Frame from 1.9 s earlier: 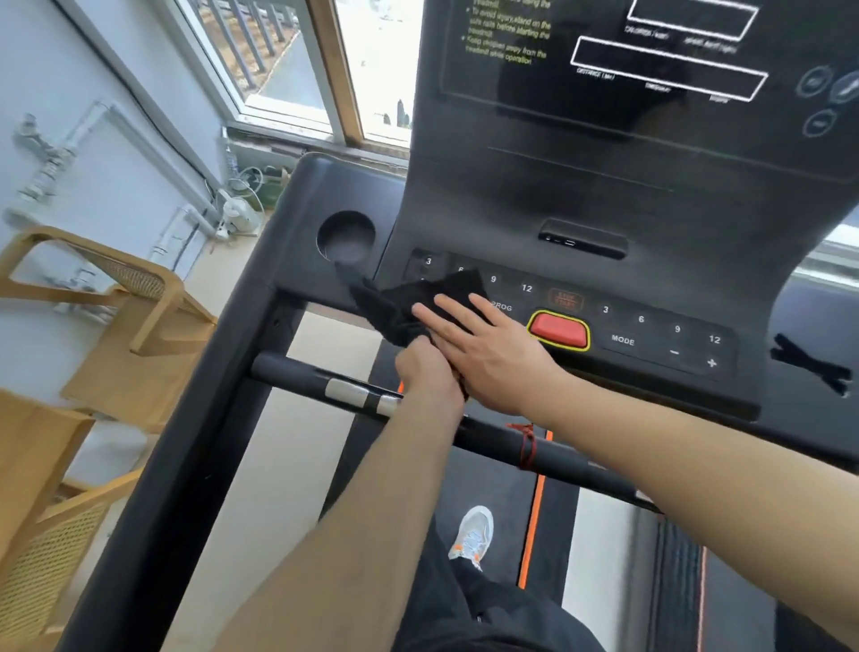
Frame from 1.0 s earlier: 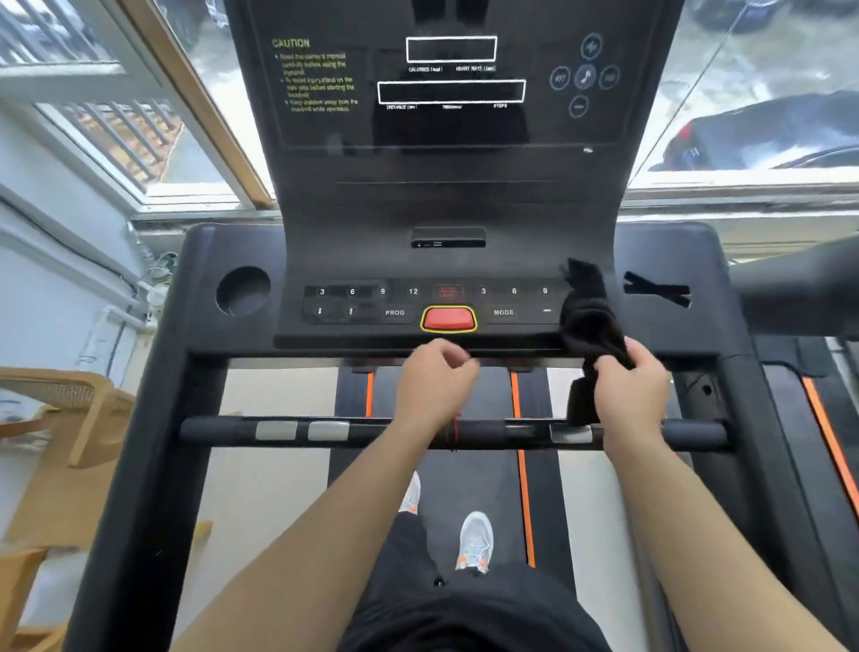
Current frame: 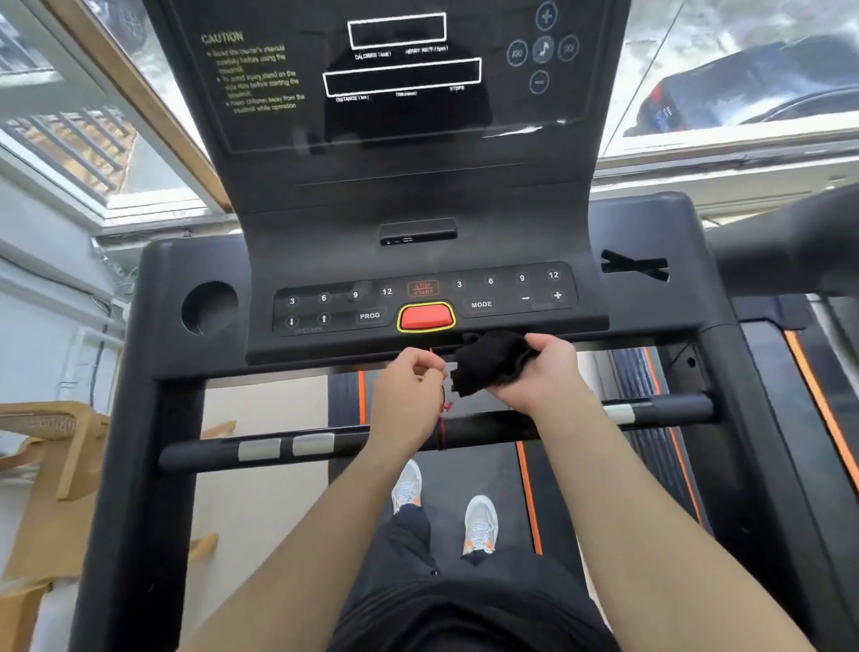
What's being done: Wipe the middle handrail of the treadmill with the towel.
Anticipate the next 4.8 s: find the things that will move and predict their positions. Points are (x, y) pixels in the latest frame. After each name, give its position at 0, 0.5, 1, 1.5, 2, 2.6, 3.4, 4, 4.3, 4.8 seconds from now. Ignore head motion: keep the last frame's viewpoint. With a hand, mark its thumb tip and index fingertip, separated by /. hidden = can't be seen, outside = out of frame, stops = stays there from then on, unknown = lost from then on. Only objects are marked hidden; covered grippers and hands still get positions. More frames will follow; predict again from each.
black towel: (490, 360) (467, 349) (547, 341) (566, 342) (636, 358) (639, 332) (279, 463) (229, 456) (242, 484) (249, 464)
left hand: (428, 376)/(444, 370) (488, 362)/(470, 352) (528, 354)/(527, 352) (563, 342)/(562, 348) (599, 350)/(593, 354) (620, 356)/(607, 341) (242, 430)/(242, 430) (187, 463)/(200, 442) (215, 465)/(214, 448) (223, 462)/(223, 453)
right hand: (518, 343)/(491, 339) (488, 322)/(459, 346) (614, 304)/(568, 324) (591, 337)/(587, 335) (600, 315)/(599, 338) (668, 329)/(673, 301) (273, 432)/(245, 430) (238, 471)/(243, 427) (233, 477)/(242, 455) (254, 468)/(260, 449)

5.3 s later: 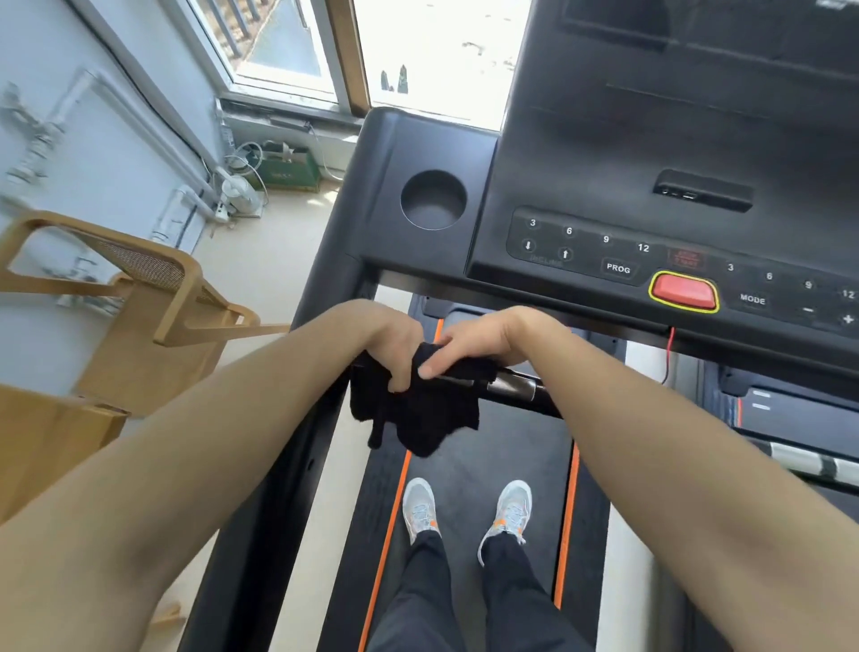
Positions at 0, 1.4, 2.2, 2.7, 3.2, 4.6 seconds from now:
black towel: (420, 398) (422, 368) (475, 390) (534, 391) (555, 430) (646, 435)
left hand: (393, 394)/(396, 379) (397, 368)/(406, 350) (451, 388)/(450, 369) (496, 394)/(510, 386) (548, 417)/(545, 401) (615, 433)/(647, 407)
right hand: (418, 382)/(428, 389) (457, 390)/(445, 369) (491, 400)/(494, 383) (563, 408)/(553, 393) (566, 414)/(569, 402) (650, 455)/(667, 436)

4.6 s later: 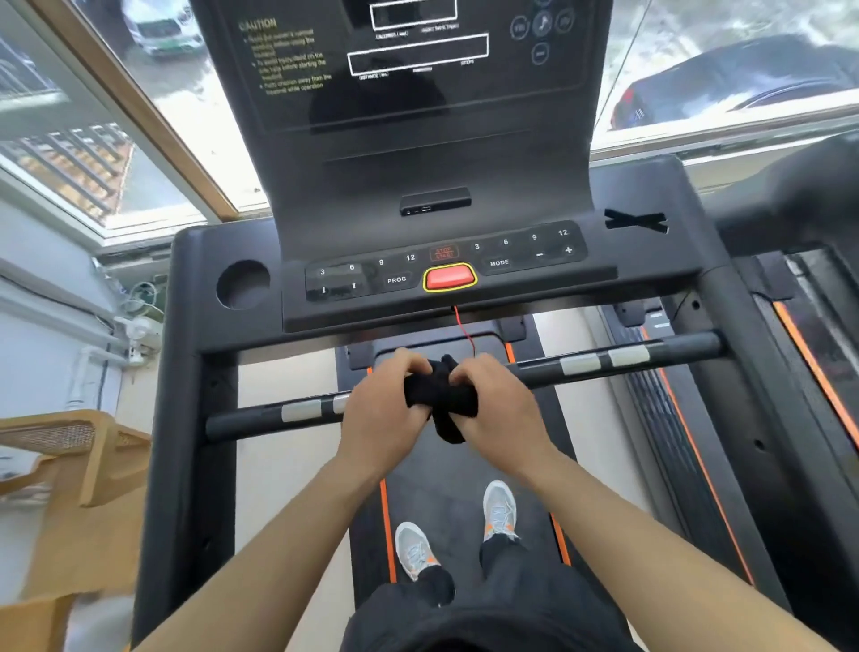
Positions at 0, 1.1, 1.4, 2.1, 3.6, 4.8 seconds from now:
black towel: (440, 395) (538, 375) (542, 401) (520, 401) (585, 365) (628, 356)
left hand: (421, 404)/(426, 374) (537, 411)/(520, 362) (520, 388)/(513, 376) (523, 394)/(517, 383) (567, 376)/(566, 367) (611, 369)/(610, 356)
right hand: (454, 408)/(455, 389) (551, 410)/(548, 363) (551, 387)/(551, 376) (544, 386)/(542, 374) (603, 373)/(602, 363) (660, 357)/(650, 352)

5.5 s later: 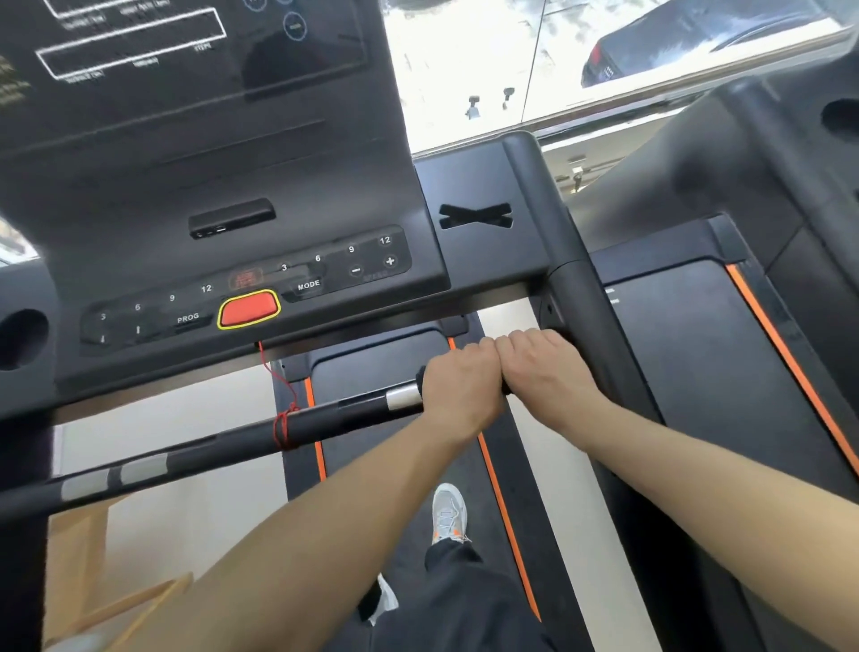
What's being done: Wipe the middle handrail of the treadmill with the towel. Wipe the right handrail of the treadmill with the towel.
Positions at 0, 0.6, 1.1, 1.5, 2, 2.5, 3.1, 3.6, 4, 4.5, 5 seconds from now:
black towel: (503, 376) (498, 376) (496, 371) (516, 378) (611, 401) (643, 305) (612, 326) (572, 267) (584, 315) (606, 383) (635, 416)
left hand: (486, 379)/(482, 368) (472, 386)/(475, 376) (475, 387)/(477, 380) (515, 346)/(545, 329) (581, 329)/(611, 376) (548, 275)/(550, 237) (561, 327)/(545, 278) (576, 270)/(553, 299) (611, 351)/(547, 340) (591, 373)/(591, 395) (636, 424)/(595, 428)
right hand: (543, 382)/(518, 367) (536, 378)/(519, 370) (506, 418)/(498, 368) (562, 373)/(545, 373) (695, 303)/(671, 308) (695, 291)/(674, 276) (655, 302)/(663, 283) (600, 278)/(584, 308) (640, 365)/(624, 397) (639, 421)/(649, 383) (661, 456)/(676, 428)

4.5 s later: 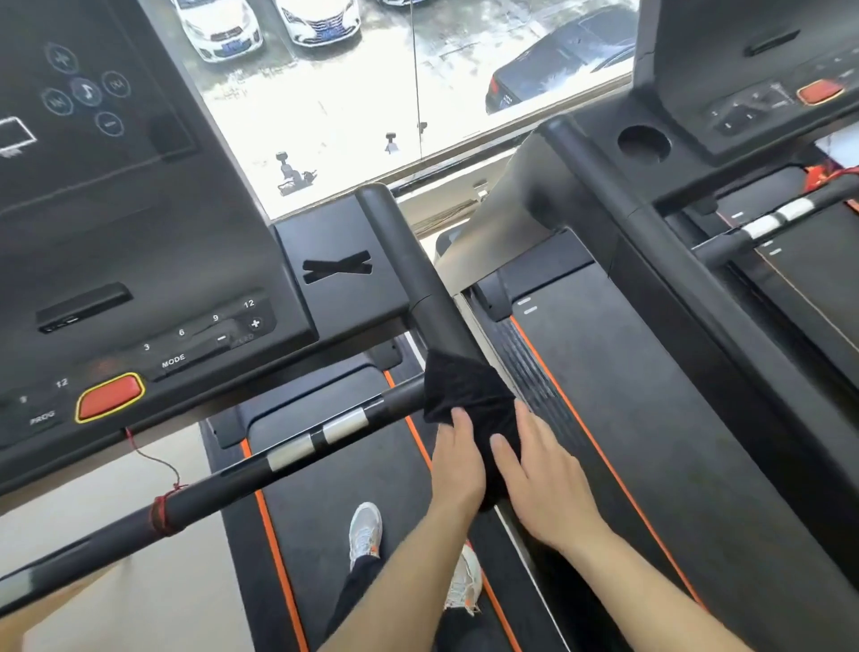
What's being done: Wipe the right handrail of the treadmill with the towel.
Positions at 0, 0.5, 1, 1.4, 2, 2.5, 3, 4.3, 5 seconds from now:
black towel: (472, 403) (499, 430) (499, 433) (511, 459) (592, 607) outside outside (312, 207) (314, 201)
left hand: (455, 398)/(471, 416) (494, 439)/(482, 445) (497, 437)/(469, 430) (509, 448)/(492, 446) (592, 622)/(564, 594) outside outside (327, 250)/(313, 210) (333, 238)/(327, 208)
right hand: (496, 435)/(508, 397) (523, 463)/(523, 436) (520, 465)/(521, 439) (525, 475)/(512, 476) outside/(596, 636) outside outside (340, 247)/(334, 202) (343, 221)/(341, 195)

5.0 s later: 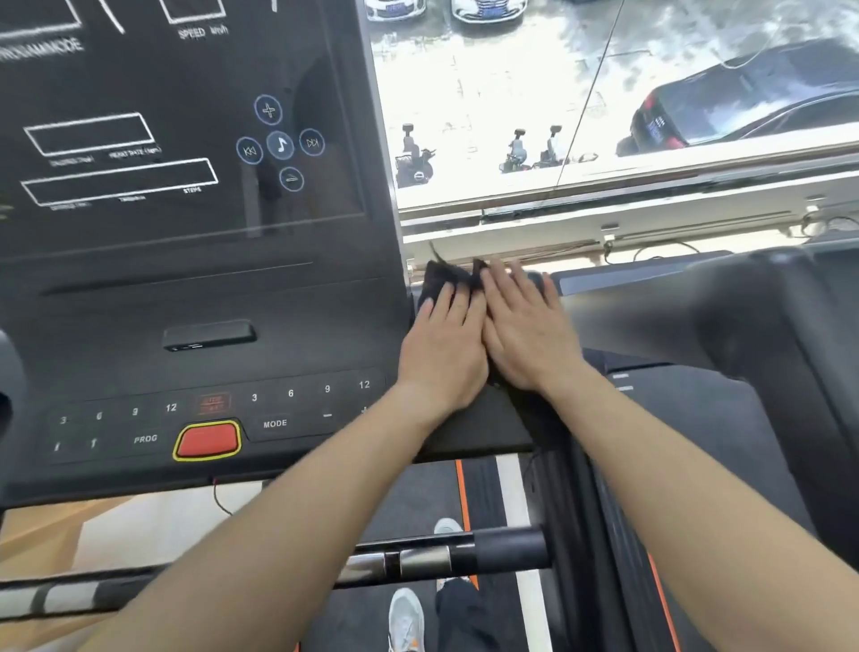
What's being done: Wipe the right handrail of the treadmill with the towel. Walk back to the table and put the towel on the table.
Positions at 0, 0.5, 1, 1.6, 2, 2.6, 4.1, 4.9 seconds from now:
black towel: (463, 280) (440, 386) (452, 412) (434, 399) outside outside hidden hidden
left hand: (473, 334)/(474, 290) (433, 446)/(448, 427) (423, 362)/(419, 341) (399, 460)/(412, 467) (344, 607)/(371, 613) outside unknown
right hand: (488, 313)/(492, 274) (457, 445)/(468, 395) (441, 360)/(439, 318) (447, 465)/(439, 425) (376, 629)/(369, 602) outside unknown

